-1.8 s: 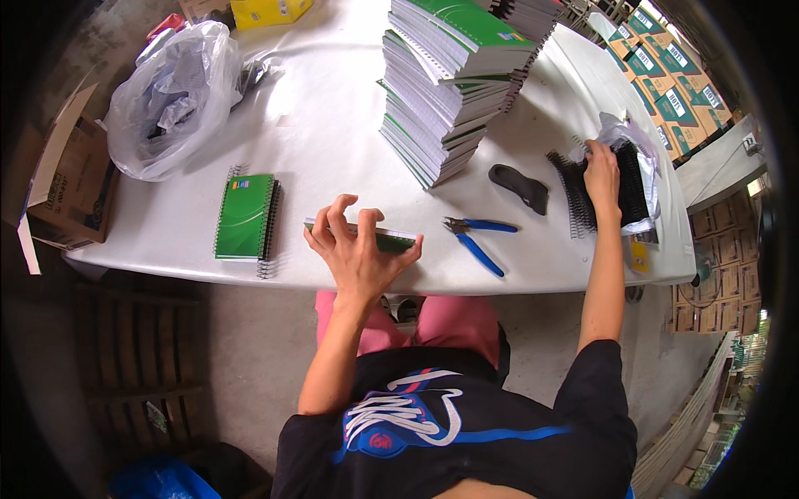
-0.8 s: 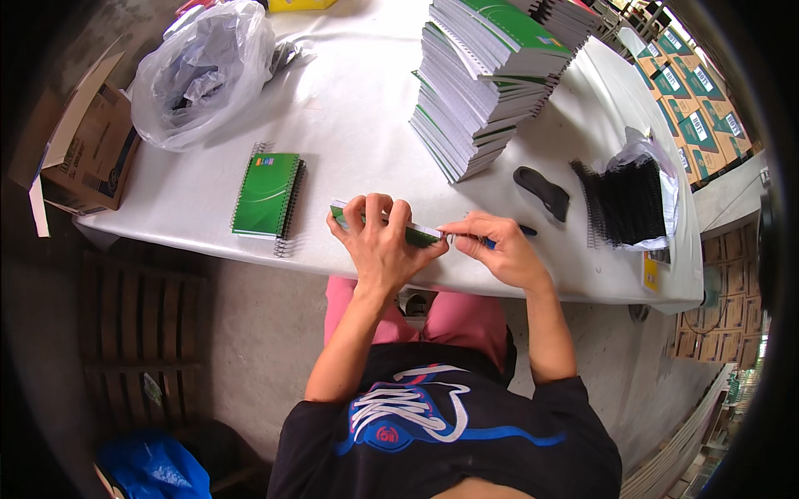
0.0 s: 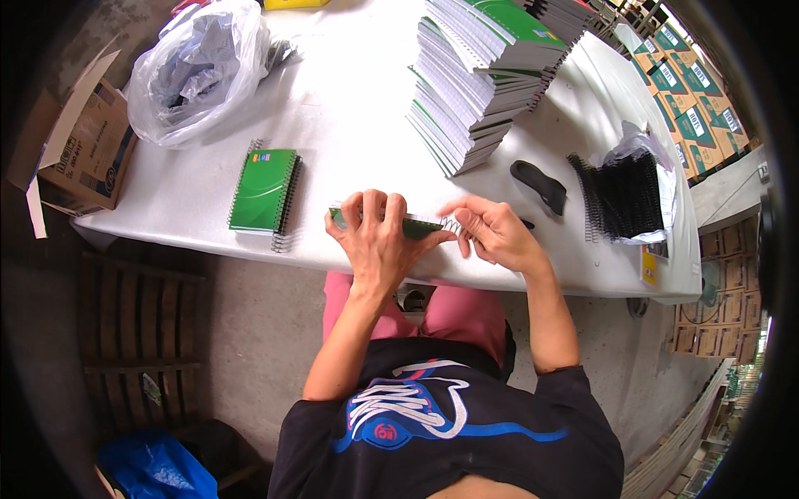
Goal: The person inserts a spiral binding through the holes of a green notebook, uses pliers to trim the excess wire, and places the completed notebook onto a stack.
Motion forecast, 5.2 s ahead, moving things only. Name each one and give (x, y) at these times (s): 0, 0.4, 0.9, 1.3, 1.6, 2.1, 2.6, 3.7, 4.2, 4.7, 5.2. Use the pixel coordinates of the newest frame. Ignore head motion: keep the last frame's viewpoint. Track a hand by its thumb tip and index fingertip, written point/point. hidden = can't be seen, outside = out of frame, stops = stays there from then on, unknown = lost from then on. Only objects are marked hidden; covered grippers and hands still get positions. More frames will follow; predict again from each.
green notebook: (388, 225) (398, 224) (398, 230) (398, 227) (399, 229) (400, 230) (404, 229) (406, 231) (400, 211) (388, 197) (340, 208)
black spiral coil: (472, 237) (479, 251) (484, 245) (480, 256) (465, 247) (463, 258) (453, 247) (416, 231) (407, 200) (395, 188) (344, 199)
flat black rubber pad: (539, 186) (539, 186) (550, 164) (460, 220) (456, 208) (455, 206) (444, 195) (429, 190) (543, 191) stops
blue-handled cutting pliers: (493, 235) (493, 235) (493, 235) (493, 235) (493, 235) (493, 235) (493, 235) (493, 235) (488, 228) (445, 249) (403, 259)
left hand: (443, 232)/(399, 213) (431, 237)/(411, 202) (437, 241)/(399, 226) (436, 244)/(399, 227) (437, 245)/(400, 225) (431, 241)/(392, 199) (427, 242)/(369, 184) (424, 236)/(369, 190) (384, 215)/(368, 203) (380, 213)/(358, 187) (344, 229)/(276, 218)
right hand: (455, 220)/(444, 219) (470, 226)/(460, 210) (550, 188)/(549, 169) (469, 219)/(457, 217) (477, 212)/(458, 203) (467, 211)/(451, 203) (457, 204)/(439, 195) (456, 193)/(443, 177) (489, 241)/(497, 205) (439, 274)/(442, 231) (402, 283)/(394, 240)

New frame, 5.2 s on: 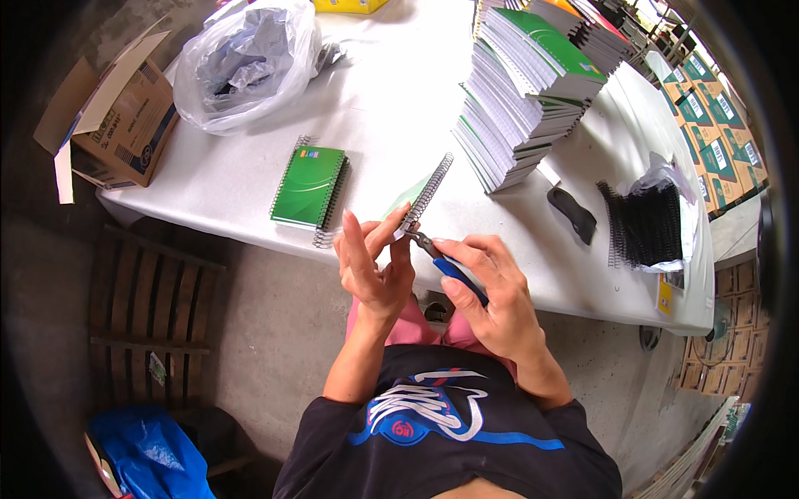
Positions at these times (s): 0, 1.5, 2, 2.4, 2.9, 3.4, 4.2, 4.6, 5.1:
green notebook: (416, 203) (373, 222) (293, 165) (309, 181) (312, 174) (310, 184) stops
green notebook: (552, 46) (552, 46) (552, 46) (552, 46) (552, 46) (566, 29) (440, 235) stops
black spiral coil: (427, 195) (347, 148) (318, 154) (303, 157) (289, 160) (286, 171) stops
blue-handled cutting pliers: (449, 262) (525, 248) stops
left hand: (390, 230)/(334, 210) (402, 259)/(395, 207) (315, 194)/(261, 161) (336, 195)/(279, 168) (334, 193)/(292, 170) unknown
right hand: (444, 285)/(439, 244) (429, 226)/(412, 231) (566, 235)/(551, 224) (634, 194)/(618, 171) (602, 54)/(600, 40) (576, 49)/(581, 39) (602, 201)/(616, 186) (628, 192)/(625, 177) (517, 240)/(513, 223)

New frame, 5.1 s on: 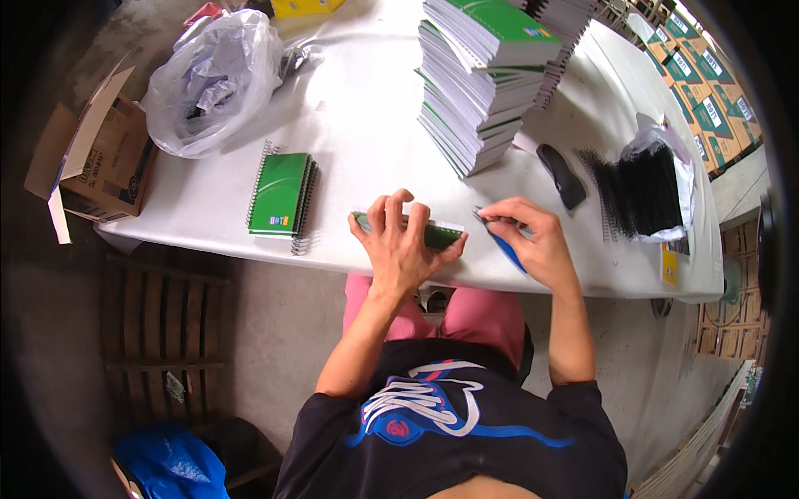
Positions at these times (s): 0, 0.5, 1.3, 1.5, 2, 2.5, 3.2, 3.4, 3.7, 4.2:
green notebook: (409, 232) (411, 231) (419, 236) (417, 231) (414, 235) (424, 228) (432, 222) (432, 217) (438, 214) (443, 223)
black spiral coil: (503, 221) (494, 224) (492, 246) (475, 246) (487, 257) (502, 257) (504, 244) (487, 242) (491, 230) (466, 225)
flat black rubber pad: (562, 176) (562, 176) (562, 176) (562, 176) (579, 172) (528, 235) (504, 209) (484, 200) (505, 187) (474, 185)
left hand: (458, 233)/(424, 221) (457, 237)/(424, 223) (437, 239)/(413, 217) (433, 241)/(405, 216) (447, 247)/(401, 225) (459, 246)/(412, 219) (462, 242)/(423, 208) (462, 237)/(423, 200) (462, 231)/(427, 190) (460, 239)/(405, 179)
right hand: (496, 224)/(489, 208) (475, 232)/(468, 212) (466, 239)/(458, 228) (527, 192)/(529, 171) (565, 195)/(562, 164) (503, 233)/(491, 224) (504, 218)/(488, 203) (494, 209)/(476, 198) (490, 204)/(472, 190) (473, 198)/(459, 183)

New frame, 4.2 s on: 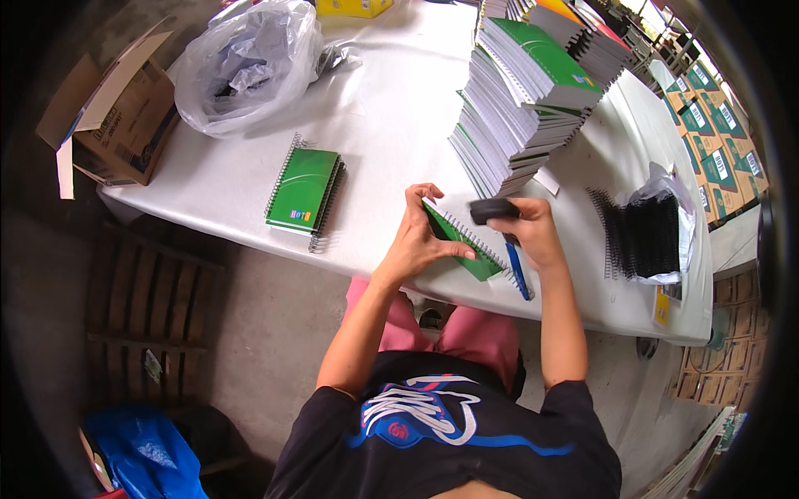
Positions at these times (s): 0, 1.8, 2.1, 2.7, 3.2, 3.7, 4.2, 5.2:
green notebook: (463, 242) (438, 207) (441, 203) (389, 233) (331, 160) (303, 185) (309, 184) (309, 184)
green notebook: (547, 57) (547, 57) (547, 57) (547, 57) (547, 57) (547, 57) (542, 61) (608, 45)
black spiral coil: (482, 247) (444, 202) (448, 199) (403, 228) (357, 175) (324, 220) (331, 201) (331, 201)
flat black rubber pad: (494, 211) (571, 209) stops
blue-handled cutting pliers: (517, 259) (464, 254) (453, 282) (518, 263) stops
left hand: (473, 259)/(430, 195) (419, 231)/(405, 214) (422, 239)/(416, 227) (377, 237)/(380, 210) outside outside (223, 490)/outside (582, 141)/(551, 75)
right hand: (492, 223)/(481, 206) (452, 280)/(458, 237) (471, 278)/(438, 268) (402, 258)/(388, 196) (335, 147)/(352, 113) (311, 185)/(322, 132) (552, 71)/(582, 70) (620, 60)/(645, 72)

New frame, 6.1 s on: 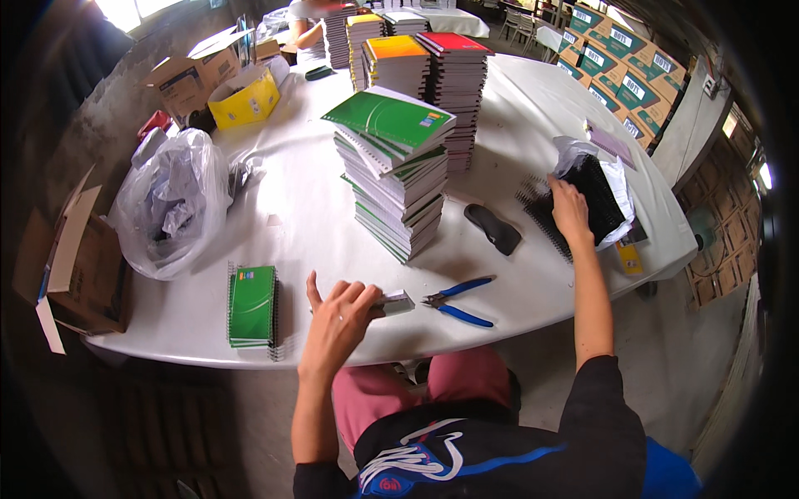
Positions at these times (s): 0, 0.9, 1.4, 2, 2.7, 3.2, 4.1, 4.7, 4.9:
green notebook: (368, 306) (373, 317) (373, 315) (374, 321) (379, 319) (389, 303) (399, 310) stops
black spiral coil: hidden (436, 297) (432, 304) (448, 318) (448, 317) (447, 304) (442, 318) (413, 314) (413, 316)
flat black rubber pad: (493, 228) (493, 228) (493, 228) (489, 221) (425, 290) (418, 277) (423, 303) (386, 280) (374, 298)
left hand: (375, 306)/(374, 299) (415, 310)/(387, 302) (421, 314)/(384, 304) (418, 324)/(379, 313) (417, 328)/(378, 316) (411, 316)/(373, 295) (411, 321)/(379, 301) (410, 323)/(352, 283) (410, 325)/(355, 283)
right hand: (557, 192)/(550, 177) (429, 308)/(422, 296) (427, 312)/(421, 306) (505, 233)/(499, 218) (442, 284)/(426, 282) (429, 279)/(417, 270) (418, 293)/(404, 285) (409, 283)/(399, 273) (394, 288)/(382, 281)

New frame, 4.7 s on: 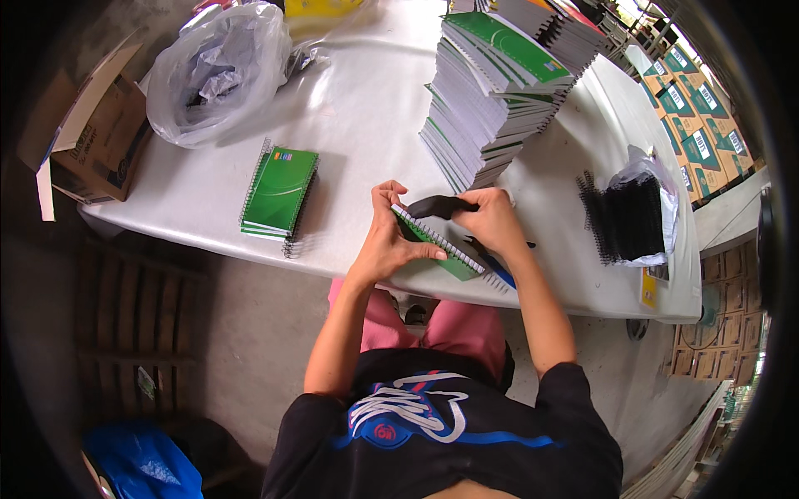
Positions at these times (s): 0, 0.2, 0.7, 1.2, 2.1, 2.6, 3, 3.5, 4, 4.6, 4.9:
green notebook: (437, 245) (438, 247) (419, 230) (391, 210) (384, 202) (303, 180) (284, 191) (274, 190) stops
green notebook: (511, 47) (511, 47) (511, 47) (511, 47) (511, 47) (511, 47) (511, 47) (511, 47) (519, 39) (413, 222) (409, 235)
black spiral coil: (452, 251) (454, 253) (432, 221) (402, 203) (389, 175) (280, 156) (263, 180) (250, 181) stops
flat black rubber pad: (441, 206) (428, 219) (548, 203) stops
blue-handled cutting pliers: (497, 257) (497, 257) (497, 257) (445, 253) (500, 250) (519, 255) stops
left hand: (448, 259)/(400, 197) (448, 261)/(402, 199) (402, 219)/(363, 189) (391, 224)/(333, 206) (332, 207)/(300, 184) (260, 217)/(237, 198) (255, 215)/(249, 202) (217, 224)/(203, 215) (349, 190)/(316, 158) (404, 226)/(418, 214) (449, 250)/(418, 231)
right hand: (457, 218)/(449, 205) (444, 217)/(434, 206) (534, 226)/(552, 186) (434, 272)/(433, 238) (494, 258)/(504, 235) (330, 162)/(337, 129) (296, 170)/(307, 145) (517, 14)/(555, 0) (534, 43)/(573, 37) (584, 195)/(606, 183) (593, 200)/(597, 193)

